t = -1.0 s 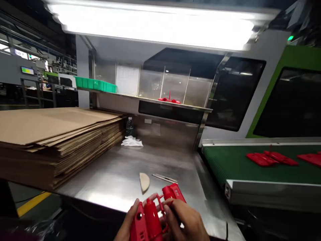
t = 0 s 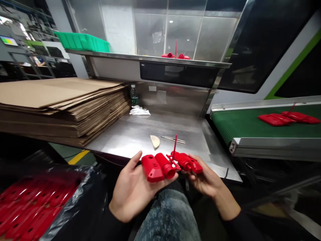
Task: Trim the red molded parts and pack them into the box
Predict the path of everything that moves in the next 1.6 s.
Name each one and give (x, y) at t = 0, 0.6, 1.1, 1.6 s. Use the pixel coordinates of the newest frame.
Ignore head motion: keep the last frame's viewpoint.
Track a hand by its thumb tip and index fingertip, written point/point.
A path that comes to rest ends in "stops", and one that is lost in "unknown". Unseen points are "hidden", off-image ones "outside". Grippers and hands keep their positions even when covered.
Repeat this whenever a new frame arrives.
red molded plastic part: (158, 167) (170, 190) (138, 180) (142, 188)
red molded plastic part: (188, 163) (185, 173) (174, 180) (184, 170)
red plastic sprue: (174, 156) (184, 175) (156, 186) (155, 188)
left hand: (145, 153)/(164, 155) (144, 165)/(167, 158) (132, 160)/(153, 160) (147, 167)/(156, 175)
right hand: (188, 156)/(180, 158) (194, 170)/(189, 168) (183, 182)/(178, 167) (193, 180)/(188, 172)

